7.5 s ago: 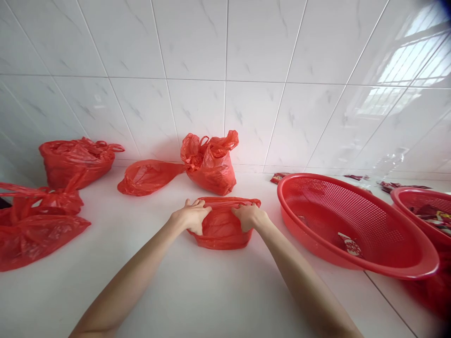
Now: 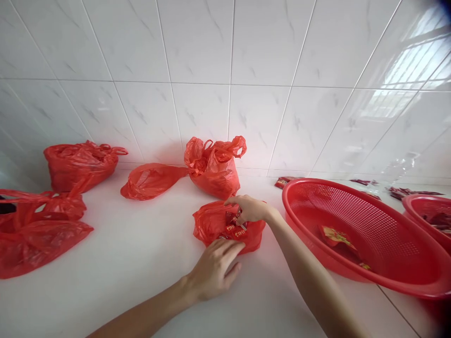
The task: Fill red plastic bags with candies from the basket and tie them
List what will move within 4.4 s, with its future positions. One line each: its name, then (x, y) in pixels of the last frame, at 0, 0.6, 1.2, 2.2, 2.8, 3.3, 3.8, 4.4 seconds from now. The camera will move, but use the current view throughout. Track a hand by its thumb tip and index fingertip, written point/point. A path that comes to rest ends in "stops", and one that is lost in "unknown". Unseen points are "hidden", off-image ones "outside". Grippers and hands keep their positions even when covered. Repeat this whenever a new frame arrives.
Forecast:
red plastic bag: (224, 225) (233, 234) (230, 237) (228, 228) (229, 216) (241, 217) (237, 216) (236, 210)
bunch of red-wrapped candies: (235, 224) (233, 224) (233, 223) (234, 228) (231, 216) (239, 229) (238, 220) hidden
left hand: (238, 264)/(246, 246) (232, 228)/(234, 224) (236, 228)/(236, 223) (208, 216)/(209, 213) (199, 210)/(209, 191) (235, 203)/(241, 184) (232, 179)/(240, 175) (214, 177)/(217, 162)
right hand: (239, 225)/(225, 205) (240, 228)/(236, 221) (241, 227)/(235, 214) (249, 214)/(240, 212) (263, 197)/(254, 184) (248, 180)/(248, 178) (242, 201)/(235, 173) (254, 171)/(252, 179)

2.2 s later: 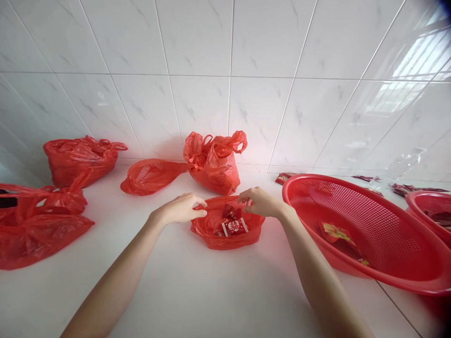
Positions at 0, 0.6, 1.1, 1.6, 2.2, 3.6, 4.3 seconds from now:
red plastic bag: (227, 223) (227, 211) (239, 212) (235, 211) (234, 205) (242, 218) (247, 215)
bunch of red-wrapped candies: (233, 223) (230, 211) (236, 224) (236, 215) hidden hidden hidden
left hand: (207, 211)/(208, 209) (198, 206)/(207, 186) (233, 198)/(239, 179) (231, 174)/(239, 170) (211, 171)/(214, 156) (240, 197)/(247, 193) (240, 192)/(247, 179)
right hand: (248, 209)/(239, 208) (262, 193)/(254, 180) (247, 175)/(247, 173) (240, 196)/(233, 168) (253, 166)/(251, 174) (241, 176)/(240, 183) (244, 181)/(246, 186)

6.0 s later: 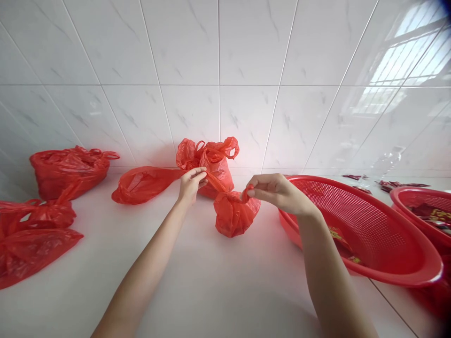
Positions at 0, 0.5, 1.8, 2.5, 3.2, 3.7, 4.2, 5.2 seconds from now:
red plastic bag: (235, 212) (232, 219) (217, 215) (220, 220) (217, 205) (222, 201) (213, 203) (228, 215)
left hand: (209, 173)/(207, 170) (240, 188)/(234, 181) (204, 159)/(200, 158) (214, 165)/(211, 155) (224, 174)/(224, 179) (206, 166)/(211, 168) (204, 166)/(207, 173) (236, 198)/(242, 189)
right hand: (249, 194)/(247, 200) (233, 180)/(236, 186) (215, 204)/(210, 203) (220, 197)/(226, 210) (219, 191)/(220, 193) (243, 172)/(234, 174) (228, 187)/(221, 193) (226, 185)/(225, 184)

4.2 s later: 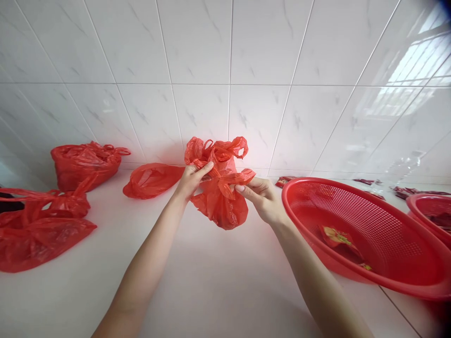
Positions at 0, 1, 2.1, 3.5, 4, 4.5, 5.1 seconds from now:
red plastic bag: (225, 200) (239, 212) hidden (77, 216) stops
red plastic bag: (230, 149) (230, 149) (230, 149) (232, 150) (234, 147) (251, 143) (245, 195)
left hand: (214, 164)/(216, 171) (246, 196)/(251, 188) unknown
right hand: (238, 186)/(231, 191) (237, 184)/(235, 182) (256, 181)/(252, 181) (247, 232)/(237, 215) (247, 231)/(237, 213) (264, 188)/(253, 159) (254, 203)/(260, 213)

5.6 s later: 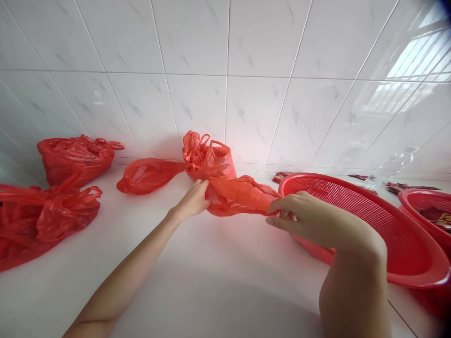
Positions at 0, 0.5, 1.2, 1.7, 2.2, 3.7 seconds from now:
red plastic bag: (240, 195) (238, 201) (235, 208) (224, 212) (227, 221) (223, 213)
left hand: (209, 199)/(216, 189) (215, 219)/(232, 187) (222, 195)/(230, 196) (202, 227)/(199, 224) (212, 221)/(215, 225) unknown
right hand: (272, 217)/(280, 226) (245, 210)/(241, 219) (240, 233)/(244, 223) (245, 229)/(246, 218) (241, 211)/(231, 218) (245, 222)/(242, 222)

